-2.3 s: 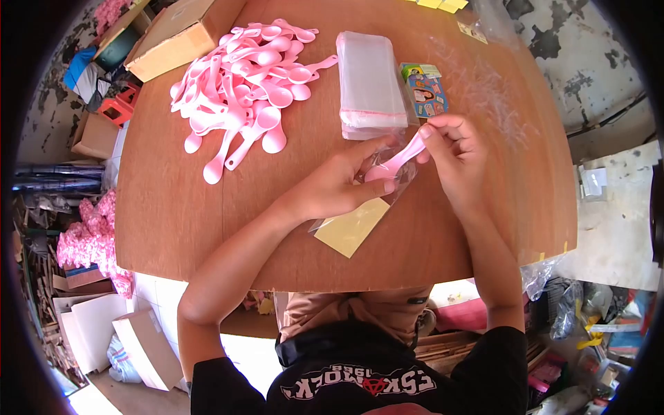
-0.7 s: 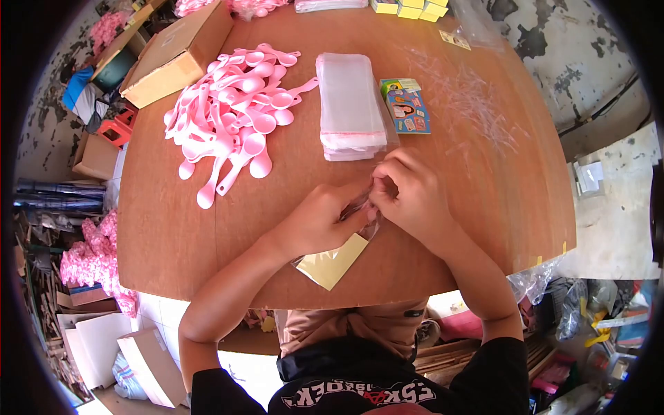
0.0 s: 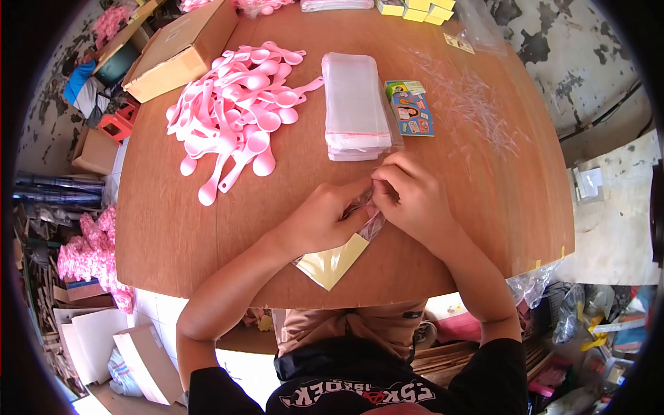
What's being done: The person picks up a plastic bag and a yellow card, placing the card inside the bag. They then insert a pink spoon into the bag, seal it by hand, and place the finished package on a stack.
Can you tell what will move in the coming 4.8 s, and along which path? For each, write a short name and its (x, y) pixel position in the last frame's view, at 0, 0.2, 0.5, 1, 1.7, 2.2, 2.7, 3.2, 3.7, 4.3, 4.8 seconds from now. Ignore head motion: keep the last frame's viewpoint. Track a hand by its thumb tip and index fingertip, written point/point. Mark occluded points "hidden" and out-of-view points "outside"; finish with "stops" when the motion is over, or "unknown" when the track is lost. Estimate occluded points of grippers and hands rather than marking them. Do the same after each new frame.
clear plastic bag: (344, 237) (346, 237) (348, 234) (347, 214) (351, 208) (390, 212) (377, 206) (370, 214) (367, 217) (368, 214) (371, 229)
yellow-backed picture card: (332, 261) (332, 261) (333, 259) (335, 242) (348, 237) (380, 232) (373, 234) (368, 236) (365, 238) (367, 232) (370, 248)
pink plastic spoon: (369, 214) (369, 214) (373, 214) (354, 194) (362, 190) (394, 204) (380, 193) (371, 196) (369, 197) (370, 190) (364, 201)
left hand: (368, 210)/(375, 190) (368, 211)/(375, 193) (376, 208)/(387, 181) (362, 178)/(367, 146) (360, 186)/(360, 140) (324, 187)/(366, 149) (376, 209)/(383, 183) (353, 172)/(363, 163) (335, 181)/(356, 174) (360, 196)/(360, 174) (366, 217)/(369, 186)
right hand: (382, 180)/(386, 178) (385, 179)/(391, 179) (387, 178)/(396, 172) (511, 138)/(505, 146) (376, 160)/(370, 152) (422, 170)/(414, 160) (402, 165)/(393, 158) (393, 179)/(387, 166) (399, 187)/(386, 185) (386, 190)/(384, 181) (405, 206)/(400, 182)

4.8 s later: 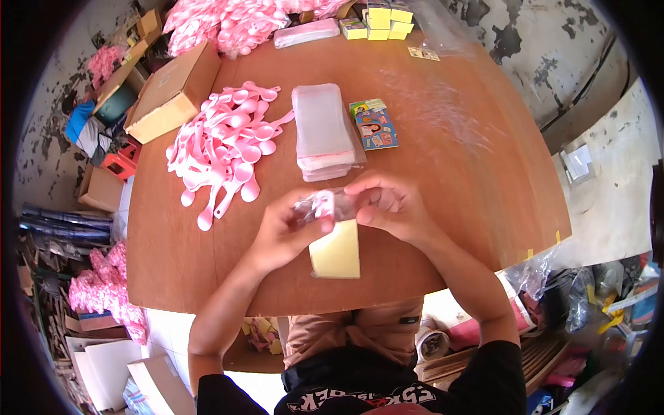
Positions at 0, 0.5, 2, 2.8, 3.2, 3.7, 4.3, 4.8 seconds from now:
clear plastic bag: (332, 232) (267, 341) hidden hidden hidden hidden hidden hidden
yellow-backed picture card: (335, 250) (272, 347) hidden hidden hidden hidden hidden hidden
pink plastic spoon: (326, 211) (257, 328) hidden hidden hidden hidden hidden hidden
clear plastic bag: (331, 131) (331, 131) (337, 174) (333, 226) stops
yellow-backed picture card: (377, 129) (377, 129) (377, 129) (377, 129) (374, 130) (389, 127) (370, 181) (354, 174)
left hand: (328, 223)/(329, 197) (264, 328)/(261, 316) (305, 186)/(312, 160) (332, 213)/(338, 210) (332, 210)/(339, 207) (326, 199)/(334, 198) (331, 203)/(335, 180) (331, 204)/(334, 178)
right hand: (357, 209)/(349, 189) (395, 172)/(370, 174) (363, 177)/(366, 172) (386, 148)/(382, 131) (386, 146)/(383, 132) (412, 127)/(408, 122) (392, 145)/(383, 141) (378, 156)/(374, 147)

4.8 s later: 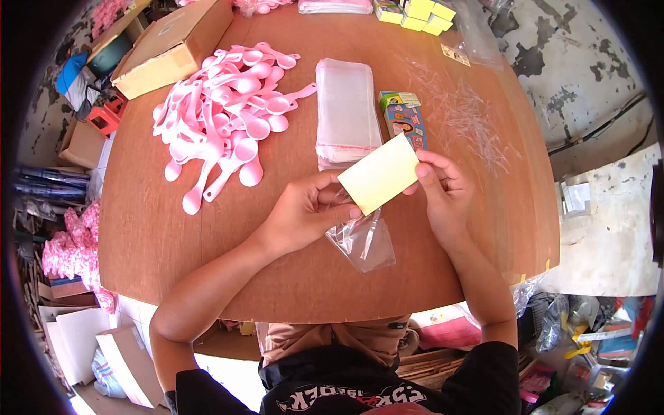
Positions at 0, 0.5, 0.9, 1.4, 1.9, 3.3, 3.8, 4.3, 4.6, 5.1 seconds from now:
clear plastic bag: (360, 232) (360, 232) (361, 238) (360, 238) (361, 237) (353, 230) (358, 217) stops
yellow-backed picture card: (380, 174) (380, 172) (377, 184) (375, 187) (380, 180) (352, 231) (359, 213) (357, 217) (357, 218) (356, 222)
left hand: (357, 209)/(360, 177) (357, 215)/(364, 181) (357, 214)/(363, 174) (360, 216)/(364, 173) (360, 218)/(361, 167) (355, 223)/(358, 168) stops
right hand: (418, 164)/(414, 151) (420, 165)/(416, 151) (415, 171)/(410, 159) (414, 173)/(408, 162) (423, 175)/(419, 163) (378, 206)/(372, 198) (388, 189)/(380, 181) (385, 193)/(379, 186) (385, 193)/(379, 188) (384, 196)/(378, 191)

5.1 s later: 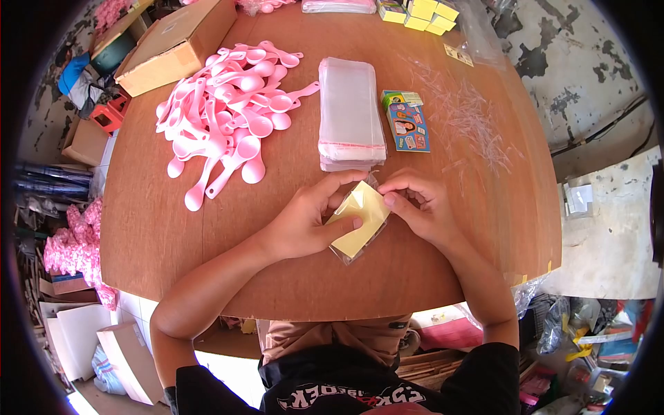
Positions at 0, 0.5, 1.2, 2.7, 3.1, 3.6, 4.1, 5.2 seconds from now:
yellow-backed picture card: (357, 220) (357, 221) (354, 223) (356, 220) (357, 224) (352, 232) (351, 231) (347, 232)
right hand: (386, 194)/(380, 190) (385, 196)/(380, 189) (383, 202)/(377, 192) (383, 201)/(379, 190) (385, 198)/(380, 193) (382, 205)/(378, 202) (415, 168)/(413, 159) (288, 87)/(275, 87)

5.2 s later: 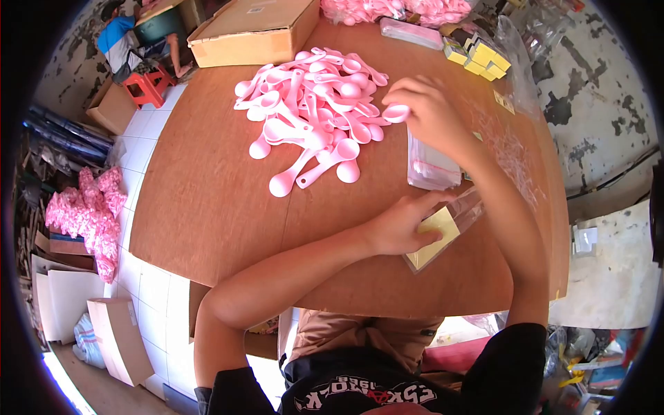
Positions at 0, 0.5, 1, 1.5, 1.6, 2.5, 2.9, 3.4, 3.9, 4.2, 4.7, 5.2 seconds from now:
pink plastic spoon: (397, 112) (516, 166) (505, 173) (491, 183) (486, 185) (465, 214) (457, 211) (450, 218) stops
left hand: (441, 233)/(454, 193) (441, 233)/(451, 192) (441, 231)/(450, 191) (439, 230)/(447, 188) (440, 226)/(446, 183) (438, 236)/(448, 194) (440, 239)/(449, 195) (442, 244)/(456, 199) stops
right hand: (403, 108)/(393, 104) (520, 168)/(503, 155) (531, 184)/(525, 178) (525, 178)/(509, 179) (521, 179)/(503, 180) (497, 190)/(481, 196) (490, 189)/(485, 186) (475, 212)/(470, 200) (478, 212)/(468, 200) (484, 214)/(467, 206) (481, 206)/(470, 199) (478, 212)/(470, 204)

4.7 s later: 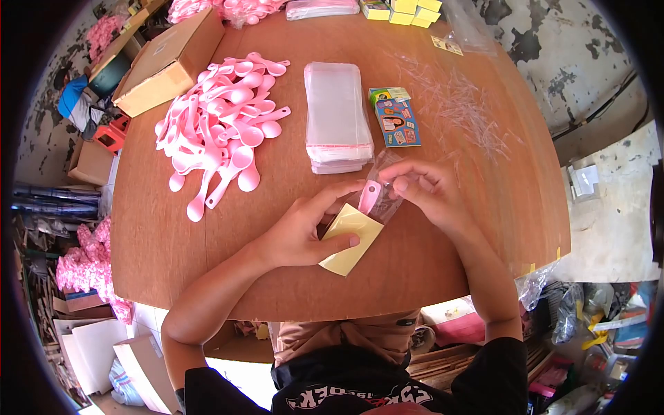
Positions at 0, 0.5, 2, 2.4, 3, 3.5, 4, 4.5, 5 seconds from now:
left hand: (354, 239)/(361, 179) (353, 238)/(363, 184) (354, 242)/(362, 182) (355, 241)/(365, 185) (355, 243)/(367, 188) (354, 241)/(365, 187) (354, 240)/(367, 190) (353, 241)/(366, 192) (353, 235)/(359, 182)
right hand: (394, 179)/(382, 172) (390, 188)/(380, 179) (400, 168)/(388, 182) (394, 166)/(387, 180) (382, 191)/(378, 192) (385, 192)/(380, 190) (383, 192)/(381, 191) (380, 192)/(380, 194) (386, 186)/(384, 188)

